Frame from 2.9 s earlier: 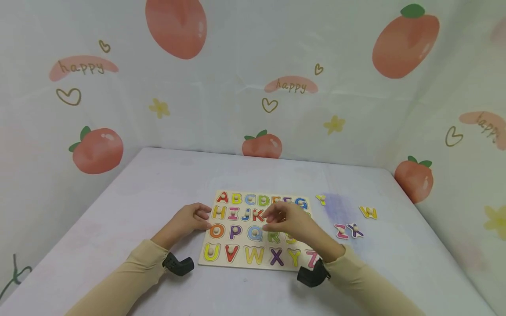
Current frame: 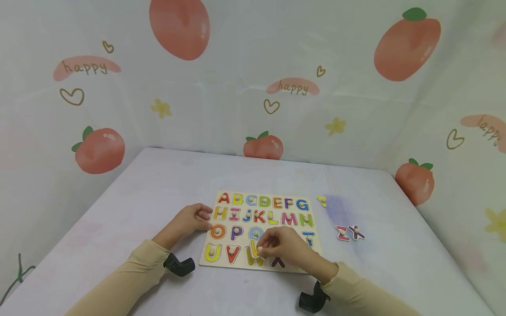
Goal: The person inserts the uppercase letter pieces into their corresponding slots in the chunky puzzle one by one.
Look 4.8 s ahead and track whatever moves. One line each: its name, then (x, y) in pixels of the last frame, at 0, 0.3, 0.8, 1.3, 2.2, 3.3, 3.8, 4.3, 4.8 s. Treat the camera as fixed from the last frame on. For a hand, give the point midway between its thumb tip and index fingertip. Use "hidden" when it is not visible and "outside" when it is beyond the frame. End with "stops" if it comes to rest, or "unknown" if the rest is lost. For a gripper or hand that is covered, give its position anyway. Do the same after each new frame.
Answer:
purple letter X piece: (357, 233) (357, 233) (357, 233) (357, 233) (357, 233) (357, 233) (355, 232) (347, 222) (298, 233)
right hand: (257, 253) (252, 262) (251, 261) (251, 260) (261, 245) (354, 228) (354, 233) (342, 224) (297, 236)

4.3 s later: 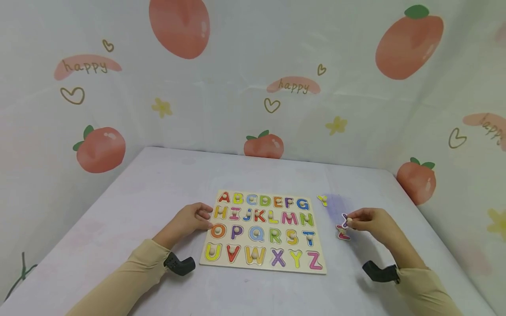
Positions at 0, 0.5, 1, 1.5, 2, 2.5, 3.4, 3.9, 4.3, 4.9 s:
purple letter X piece: (348, 221) (298, 232) (278, 254) stops
right hand: (343, 223) (297, 235) (277, 255) (274, 259) (274, 261) (275, 261) (309, 215) (327, 194) (322, 200) (321, 201)

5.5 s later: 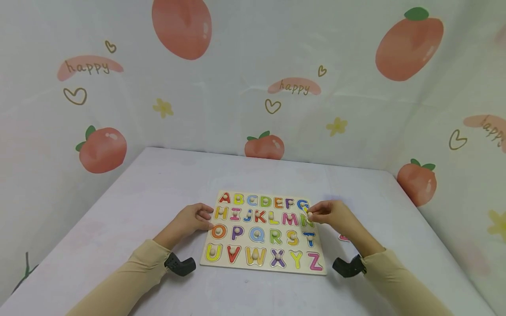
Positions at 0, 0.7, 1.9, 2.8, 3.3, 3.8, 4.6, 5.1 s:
yellow letter Y piece: (308, 213) (296, 258) stops
pink letter Z piece: (344, 238) (344, 238) (344, 238) (344, 238) (342, 233) (337, 230) (314, 257) (313, 261)
right hand: (307, 217) (296, 261) (298, 259) (344, 231) (340, 236) (334, 234) (312, 261) (311, 267)

